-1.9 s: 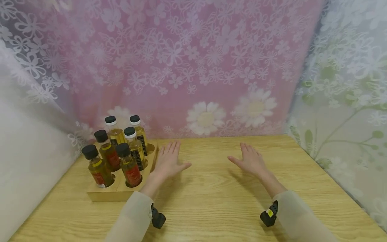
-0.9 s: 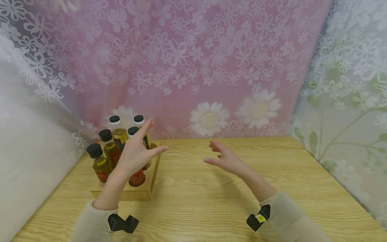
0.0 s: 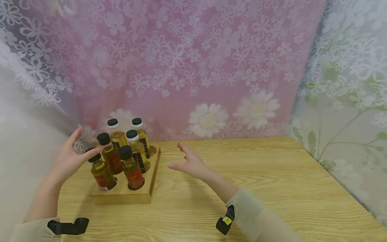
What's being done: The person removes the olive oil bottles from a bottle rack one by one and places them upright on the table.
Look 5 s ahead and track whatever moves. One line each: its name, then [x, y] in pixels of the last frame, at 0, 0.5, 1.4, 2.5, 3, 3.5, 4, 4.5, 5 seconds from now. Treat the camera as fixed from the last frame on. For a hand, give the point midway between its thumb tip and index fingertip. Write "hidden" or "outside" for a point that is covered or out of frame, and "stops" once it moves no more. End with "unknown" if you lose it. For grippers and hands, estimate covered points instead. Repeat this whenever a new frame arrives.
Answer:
wooden bottle rack: [126, 177] [126, 177] [126, 177] [134, 177] [145, 177] [158, 177] [171, 177] [183, 178] [187, 179]
red-label olive oil bottle: [132, 171] [132, 171] [132, 171] [140, 171] [152, 171] [167, 171] [182, 171] [195, 171] [201, 173]
black-label olive oil bottle: [138, 153] [138, 153] [137, 153] [144, 153] [156, 152] [170, 153] [185, 152] [198, 150] [201, 150]
wide black-label olive oil bottle: [142, 138] [142, 138] [142, 138] [148, 137] [159, 136] [171, 135] [184, 134] [191, 136] [195, 137]
left hand: [95, 137] [93, 171] [114, 185] [120, 184] [129, 183] [142, 182] [155, 181] [167, 183] [170, 184]
right hand: [177, 152] [162, 168] [152, 181] [161, 180] [172, 180] [185, 180] [199, 181] [211, 182] [216, 182]

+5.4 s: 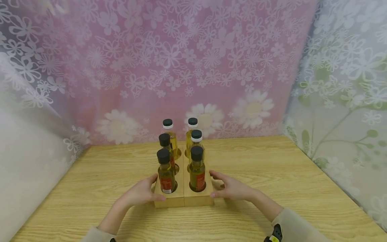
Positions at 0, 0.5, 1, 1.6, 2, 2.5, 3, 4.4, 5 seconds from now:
red-label olive oil bottle: [197, 172] [197, 172] [197, 172] [197, 172] [198, 172] [199, 171] [210, 157] [255, 145] [257, 143]
right hand: [214, 181] [216, 172] [213, 155] [203, 154] [198, 155] [201, 151] [218, 135] [263, 125] [264, 124]

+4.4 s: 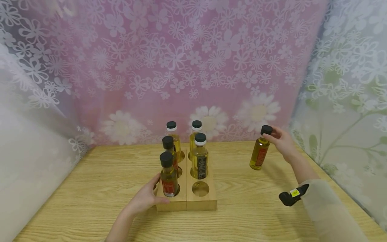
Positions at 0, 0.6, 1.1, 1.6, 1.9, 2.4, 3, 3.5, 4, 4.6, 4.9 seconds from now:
black-label olive oil bottle: [200, 158] [200, 158] [200, 158] [200, 158] [200, 158] [200, 158] [200, 158] [200, 158] [198, 158] [200, 154] [204, 150]
right hand: [269, 129] [270, 128] [269, 134] [275, 139] [266, 139] [243, 139] [219, 150] [207, 152] [202, 153] [206, 149] [211, 144]

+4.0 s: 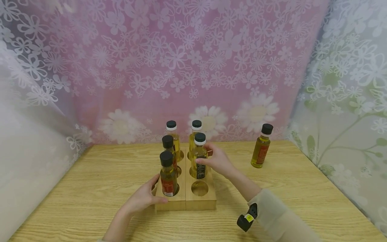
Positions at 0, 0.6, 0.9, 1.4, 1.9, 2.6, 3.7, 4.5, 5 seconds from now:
black-label olive oil bottle: [200, 157] [202, 154] [206, 149] [219, 146] [239, 148] [261, 154] [274, 158] stops
right hand: [201, 153] [206, 149] [211, 144] [225, 139] [244, 142] [267, 147] [280, 149] [285, 148] [295, 146]

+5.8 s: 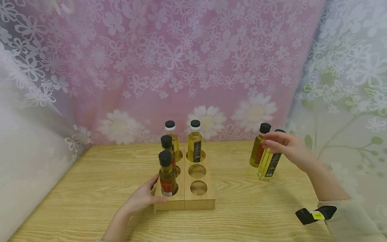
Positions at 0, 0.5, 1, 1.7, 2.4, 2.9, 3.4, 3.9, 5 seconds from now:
wide black-label olive oil bottle: [195, 143] [195, 143] [195, 143] [195, 143] [195, 143] [195, 143] [199, 140] [206, 135] [242, 142]
right hand: [267, 140] [243, 134] [224, 131] [205, 135] [197, 137] [197, 138] [201, 133] [208, 127] [246, 135]

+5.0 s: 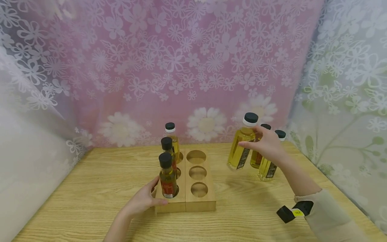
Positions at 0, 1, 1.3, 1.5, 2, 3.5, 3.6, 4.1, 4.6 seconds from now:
wide black-label olive oil bottle: [242, 143] [282, 167] [285, 172] stops
right hand: [246, 136] [285, 158] [289, 164] [290, 165] [292, 166] [298, 168] [292, 167] [260, 159] [232, 154]

